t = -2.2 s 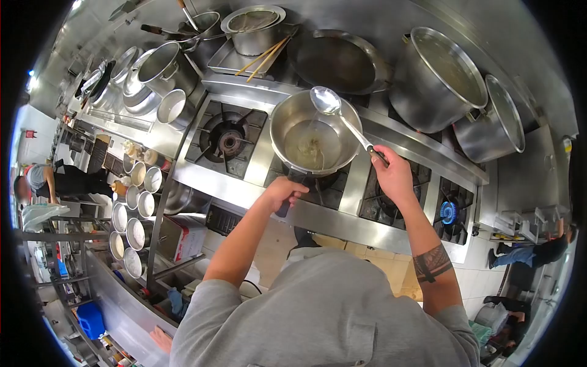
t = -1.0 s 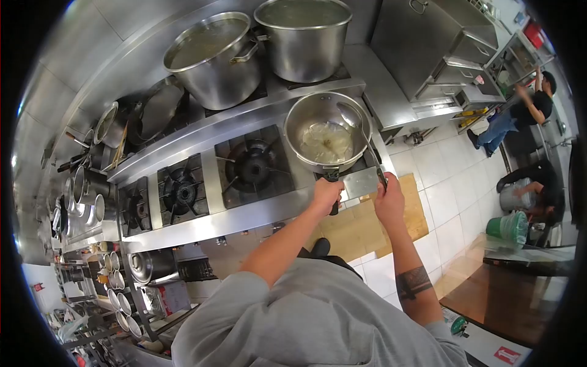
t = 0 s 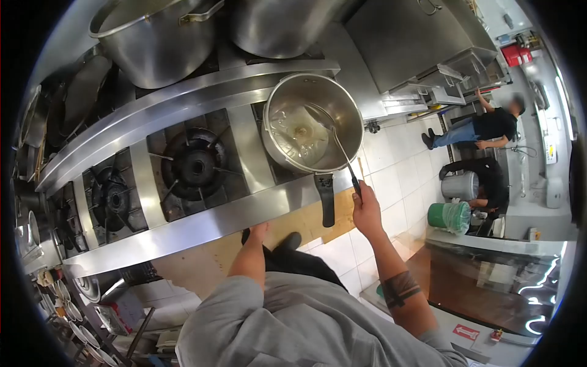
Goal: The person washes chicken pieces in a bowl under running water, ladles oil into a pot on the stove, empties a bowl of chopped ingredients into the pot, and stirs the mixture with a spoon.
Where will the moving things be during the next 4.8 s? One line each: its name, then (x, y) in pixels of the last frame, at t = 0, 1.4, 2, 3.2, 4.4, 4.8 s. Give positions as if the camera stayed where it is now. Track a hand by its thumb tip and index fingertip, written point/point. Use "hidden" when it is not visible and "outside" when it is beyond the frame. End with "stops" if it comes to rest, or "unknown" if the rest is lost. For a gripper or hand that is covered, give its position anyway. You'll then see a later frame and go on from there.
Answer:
steel pot with black handle: (312, 126) (324, 129) (326, 129) (318, 136) (326, 127) (325, 130)
long steel spoon with black grip: (339, 147) (378, 160) (358, 155) (345, 162) (358, 150) (353, 155)
left hand: (266, 212)/(267, 217) (349, 198)/(343, 206) (354, 199)/(340, 219) (349, 213)/(338, 219) (361, 195)/(357, 201) (362, 195)/(359, 197)
right hand: (358, 196)/(361, 182) (390, 193)/(389, 183) (380, 197)/(379, 187) (374, 201)/(374, 190) (382, 189)/(381, 183) (379, 193)/(378, 187)

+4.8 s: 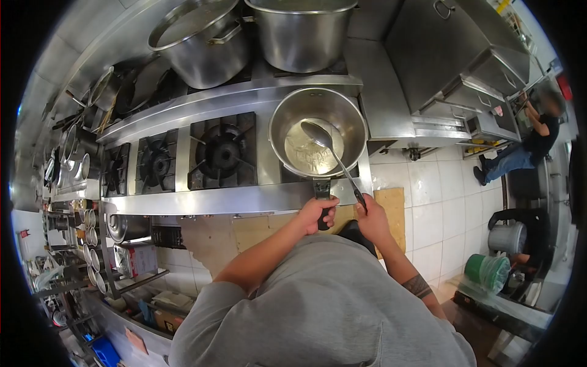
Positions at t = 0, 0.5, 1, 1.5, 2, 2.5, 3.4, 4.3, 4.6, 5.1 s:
steel pot with black handle: (317, 135) (323, 143) (323, 134) (320, 137) (323, 137) (330, 128) (318, 139) (329, 129) (322, 132) (317, 137)
long steel spoon with black grip: (338, 161) (328, 171) (339, 162) (329, 164) (347, 163) (361, 149) (348, 161) (363, 153) (356, 159) (345, 166)
left hand: (338, 201)/(336, 203) (337, 217)/(332, 217) (340, 197)/(334, 202) (338, 204)/(331, 209) (340, 208)/(335, 210) (346, 185)/(336, 188) (337, 211)/(331, 212) (347, 185)/(340, 186) (337, 196)/(333, 197) (334, 205)/(330, 208)
right hand: (360, 205)/(363, 199) (355, 214)/(357, 207) (361, 206)/(364, 199) (355, 208)/(358, 201) (365, 208)/(368, 200) (374, 199)/(376, 194) (367, 208)/(370, 202) (375, 201)/(377, 195) (370, 207)/(373, 202) (363, 212)/(365, 206)

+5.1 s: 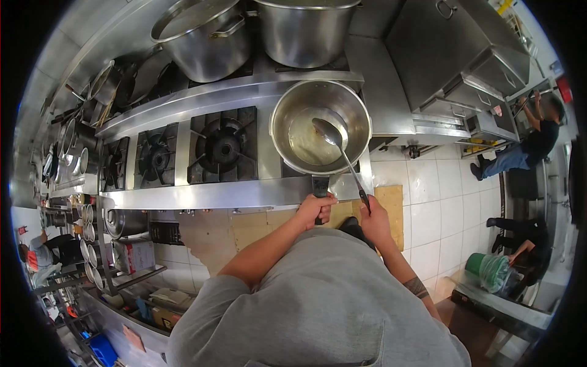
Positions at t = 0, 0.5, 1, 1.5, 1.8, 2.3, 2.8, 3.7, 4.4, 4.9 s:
long steel spoon with black grip: (347, 160) (358, 153) (352, 158) (349, 157) (359, 150) (355, 156) (360, 150) (299, 271) (252, 299) (288, 275)
small steel bowl: hidden hidden hidden hidden hidden hidden hidden outside outside (149, 335)
left hand: (336, 199)/(332, 201) (344, 179)/(335, 184) (338, 197)/(329, 202) (339, 191)/(331, 195) (344, 180)/(333, 186) (339, 189)/(326, 197) (346, 187)/(344, 198) (270, 330)/(271, 327) (175, 354)/(175, 348) (163, 327)/(162, 327)
right hand: (364, 205)/(366, 200) (371, 203)/(373, 198) (366, 205)/(368, 200) (365, 204)/(368, 198) (372, 200)/(373, 195) (370, 202)/(371, 197) (374, 197)/(375, 189) (339, 286)/(347, 283) (285, 320)/(291, 320) (312, 309)/(323, 309)

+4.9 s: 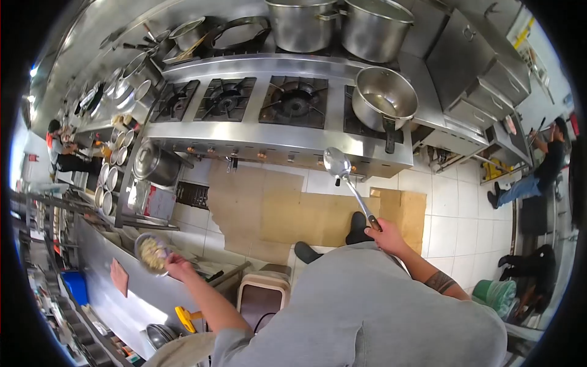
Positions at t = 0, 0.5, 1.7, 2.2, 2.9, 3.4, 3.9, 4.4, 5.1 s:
long steel spoon with black grip: (353, 188) (404, 140) (454, 123) (452, 127) (434, 94) (415, 106) (393, 109) (388, 100) (418, 96)
small steel bowl: (152, 253) (328, 158) (409, 83) (410, 58) (402, 55) (252, 136) (158, 277) (147, 289) (147, 289)
left hand: (170, 255)/(169, 255) (319, 185)/(317, 182) (382, 86)/(377, 85) (384, 66)/(382, 63) (375, 62)/(370, 60) (256, 156)/(256, 158) (168, 280)/(168, 276) (178, 228)/(184, 228) (401, 134)/(396, 140)
right hand: (368, 230)/(378, 233) (415, 178)/(420, 182) (451, 151)/(453, 157) (454, 155)/(456, 159) (450, 112)/(447, 102) (432, 105)/(428, 105) (413, 106)/(407, 104) (406, 103)/(406, 102) (434, 95)/(432, 96)

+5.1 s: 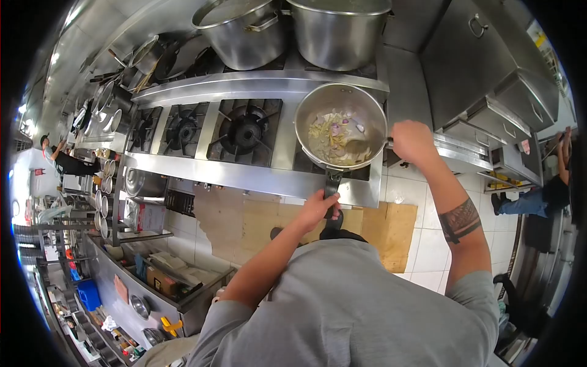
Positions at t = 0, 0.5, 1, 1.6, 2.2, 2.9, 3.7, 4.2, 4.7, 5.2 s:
long steel spoon with black grip: (372, 143) (373, 123) (358, 121) (330, 114) (339, 111) (354, 114) (337, 123) (331, 118) (333, 116) (335, 141)
left hand: (339, 198)/(336, 201) (318, 186)/(314, 191) stops
right hand: (398, 142)/(396, 140) (394, 134)/(393, 133) (377, 126)/(377, 124) (360, 127)/(360, 125) (368, 130)/(366, 128) (371, 131)/(372, 130) (357, 136)/(357, 134) (361, 134)/(362, 130) (368, 133)/(368, 130) (369, 139)/(369, 138)

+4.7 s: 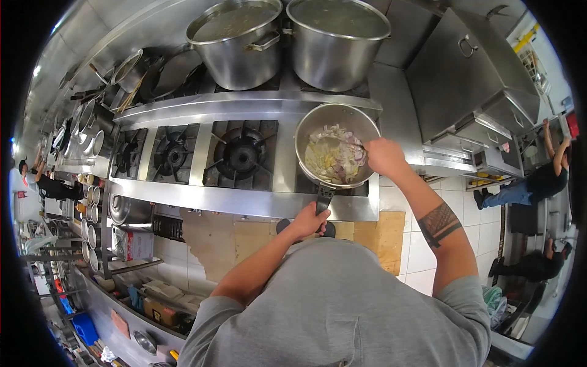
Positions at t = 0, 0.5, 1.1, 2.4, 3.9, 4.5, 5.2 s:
long steel spoon with black grip: (344, 141) (346, 165) (369, 139) (354, 164) (363, 152) (356, 130) (342, 160)
right hand: (378, 156)/(377, 153) (379, 162)/(378, 161) (385, 152)/(385, 152) (378, 153)/(377, 150) (385, 144)/(383, 142) (376, 136)/(375, 135) (373, 151)/(370, 149)

